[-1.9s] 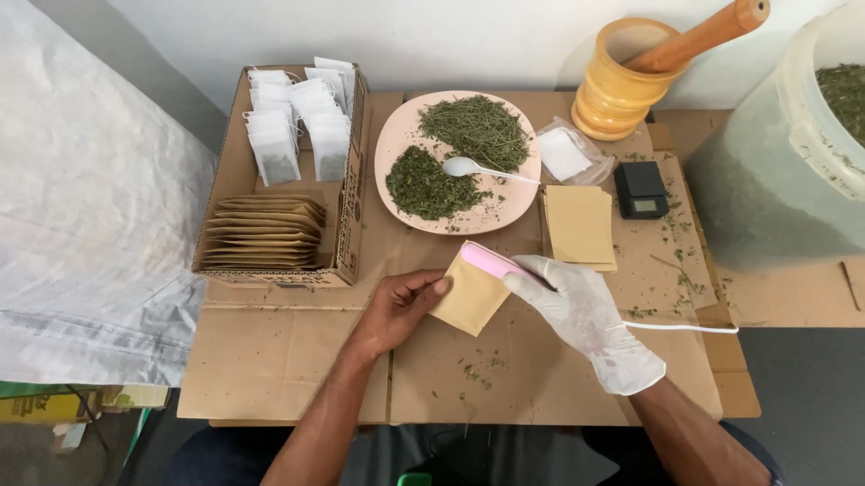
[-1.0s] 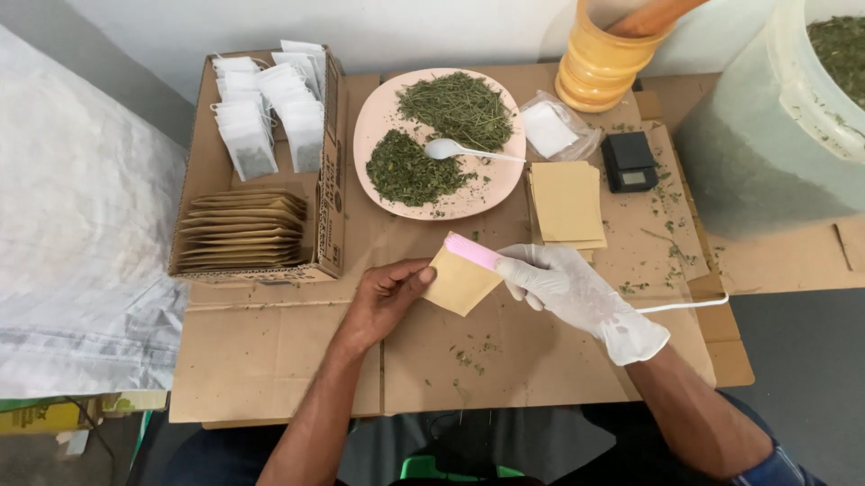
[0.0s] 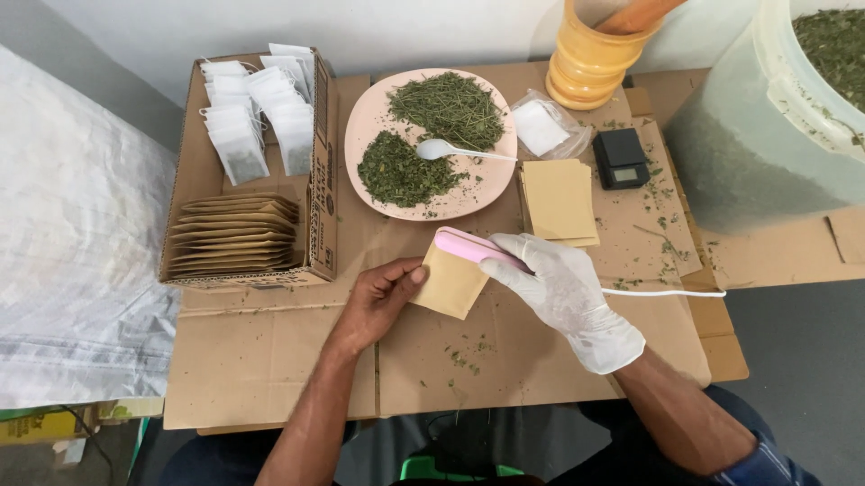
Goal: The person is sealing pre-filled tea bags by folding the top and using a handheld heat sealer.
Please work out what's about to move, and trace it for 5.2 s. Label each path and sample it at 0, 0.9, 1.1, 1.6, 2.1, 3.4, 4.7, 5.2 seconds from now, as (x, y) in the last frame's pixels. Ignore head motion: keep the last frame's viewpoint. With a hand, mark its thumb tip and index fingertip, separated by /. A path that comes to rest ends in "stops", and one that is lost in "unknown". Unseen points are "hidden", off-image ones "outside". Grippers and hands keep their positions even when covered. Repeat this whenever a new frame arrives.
pink handheld heat sealer: (482, 252) (475, 246) (476, 251) (503, 264) (493, 278) (491, 282) (520, 290) (520, 290)
brown paper envelope: (450, 277) (443, 280) (434, 277) (226, 227) (240, 201) (304, 202) (305, 221) (305, 221)
left hand: (421, 271)/(441, 263) (417, 277)/(432, 259) (400, 281)/(416, 262) (182, 250)/(181, 218) (204, 211)/(200, 167) (302, 217)/(297, 210) (188, 148)/(188, 155) (308, 149)/(267, 165)
right hand: (486, 262)/(492, 241) (480, 264)/(484, 236) (477, 270)/(479, 236) (496, 290)/(505, 249) (483, 302)/(496, 252) (486, 307)/(492, 259) (471, 356)/(483, 356) (467, 350)/(475, 351)

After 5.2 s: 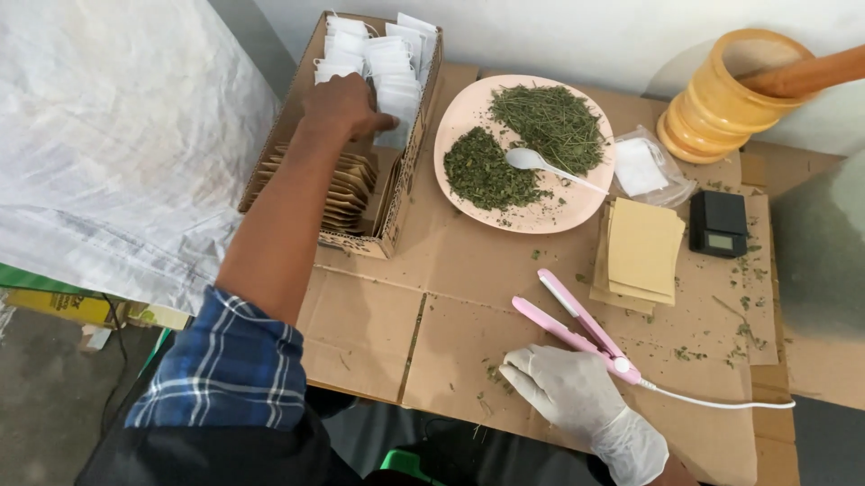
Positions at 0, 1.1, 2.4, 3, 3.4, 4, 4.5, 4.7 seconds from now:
white filled tea bag: hidden (392, 105) (350, 91) (352, 83) (382, 128) (546, 253) (545, 305) (567, 314)
left hand: (404, 124)/(362, 128) (374, 90)/(364, 88) (344, 83)/(342, 55) (339, 68)/(341, 60) (370, 100)/(372, 81) (516, 264)/(527, 261) (496, 278)/(473, 266) (486, 296)/(458, 315)
right hand: (509, 367)/(515, 370) (698, 259)/(692, 248) (695, 248)/(691, 240) (694, 252)/(691, 244) (724, 248)/(711, 231) (530, 284)/(536, 236) (575, 272)/(564, 257) (589, 276)/(574, 255)

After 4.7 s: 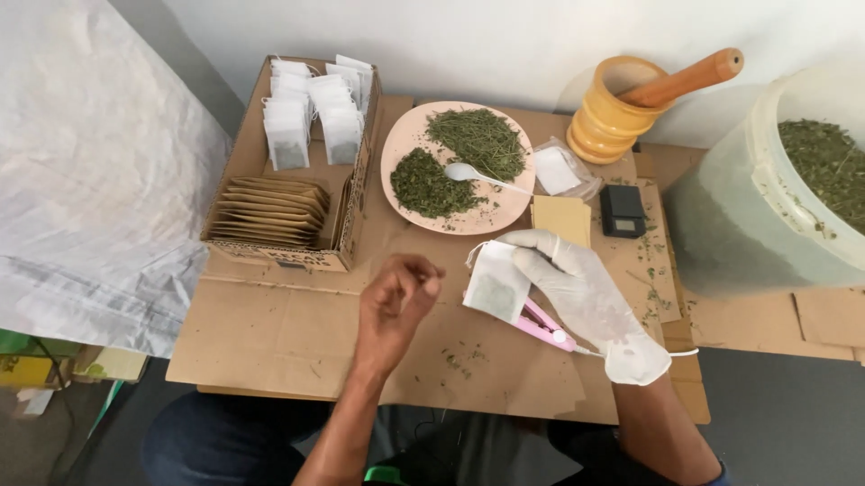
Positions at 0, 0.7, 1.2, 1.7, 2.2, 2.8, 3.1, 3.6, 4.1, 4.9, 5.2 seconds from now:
pink handheld heat sealer: (541, 324) (541, 324) (541, 324) (506, 307) (590, 302) (517, 298) (516, 298) (519, 297) (517, 295) (510, 290) (505, 290)
white filled tea bag: (499, 282) (505, 287) (444, 268) (461, 280) (473, 290) (485, 306) (489, 307) (488, 307) (486, 304) (479, 299) (478, 298)
left hand: (436, 281)/(414, 301) (500, 301)/(463, 233) (436, 278)/(405, 198) (455, 291)/(453, 209) (463, 298)/(461, 222) (472, 313)/(491, 251) (477, 313)/(504, 252) (470, 312)/(495, 256) (477, 310)/(500, 247) (475, 308)/(474, 233) (474, 306)/(471, 233)
right hand: (516, 253)/(503, 239) (522, 266)/(511, 209) (543, 331)/(567, 309) (515, 335)/(527, 294) (595, 332)/(560, 252) (510, 319)/(515, 283) (509, 316)/(511, 284) (508, 312)/(509, 285) (507, 310)/(508, 287) (502, 303)/(508, 280) (500, 302)/(506, 279)

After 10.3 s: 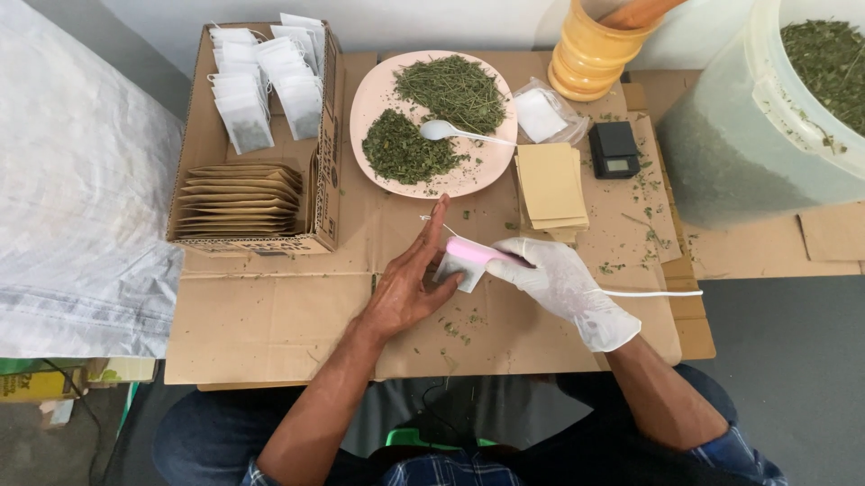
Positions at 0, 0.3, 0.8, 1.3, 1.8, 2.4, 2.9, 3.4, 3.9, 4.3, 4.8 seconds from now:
pink handheld heat sealer: (485, 254) (485, 254) (485, 254) (486, 257) (488, 257) (487, 253) (486, 252) (485, 251) (485, 250) (493, 247) (506, 244)
white filled tea bag: (461, 269) (461, 267) (461, 269) (462, 271) (463, 272) (461, 271) (460, 270) (460, 269) (460, 268) (451, 253) (424, 233)
left hand: (458, 277)/(443, 202) (458, 276)/(443, 200) (458, 276)/(443, 201) (460, 281)/(445, 204) (462, 279)/(447, 202) (459, 276)/(443, 201) (458, 275)/(443, 200) (458, 275)/(441, 200) (457, 274)/(440, 199) (447, 266)/(421, 191) (420, 245)/(369, 181)
right hand: (485, 258)/(490, 245) (488, 259)/(490, 248) (488, 260)/(490, 253) (488, 260)/(487, 256) (490, 259)/(489, 255) (486, 265)/(491, 242) (485, 267)/(492, 241) (486, 266)/(492, 240) (485, 265)/(492, 240) (492, 270)/(500, 231) (503, 268)/(511, 229)

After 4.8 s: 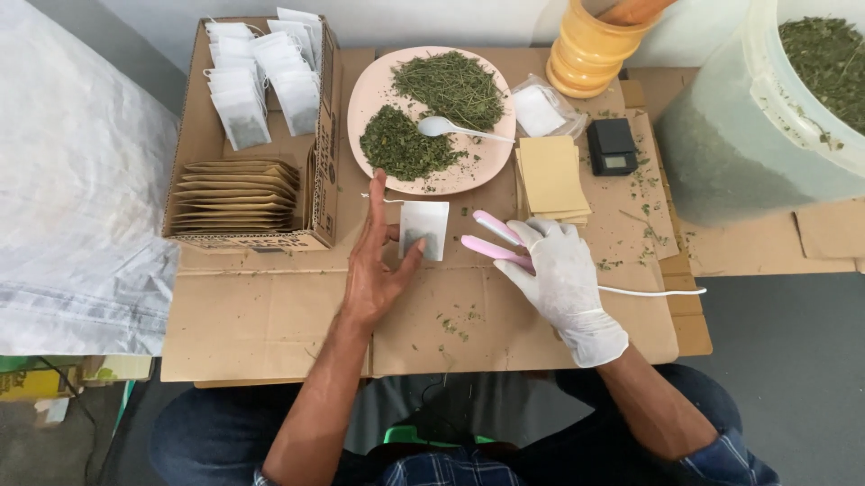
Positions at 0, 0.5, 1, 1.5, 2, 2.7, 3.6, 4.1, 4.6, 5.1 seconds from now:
pink handheld heat sealer: (506, 242) (496, 255) (517, 263) (517, 263) (517, 263) (517, 263) (517, 263) (517, 263) (517, 263) hidden
white filled tea bag: (423, 231) (425, 232) (431, 235) (433, 236) (433, 238) (433, 235) (474, 258) (474, 264) (471, 271) (470, 279)
brown paper envelope: (551, 174) (551, 174) (550, 174) (557, 187) (567, 200) (584, 175) (456, 292) (459, 295) (453, 298) (445, 303)
left hand: (420, 243)/(368, 178) (423, 246)/(372, 179) (425, 249)/(382, 183) (427, 250)/(386, 185) (425, 250)/(385, 184) (426, 246)/(383, 179) (464, 268)/(448, 176) (464, 272)/(460, 182) (463, 277)/(460, 185) (462, 286)/(471, 201)
right hand: (502, 267)/(510, 228) (488, 278)/(495, 246) (557, 229)/(550, 198) (565, 225)/(564, 217) (573, 235)/(565, 231) (603, 199)/(599, 187) (497, 254)/(483, 252) (491, 245)/(489, 231) (486, 253)/(485, 240) (489, 266)/(477, 247)

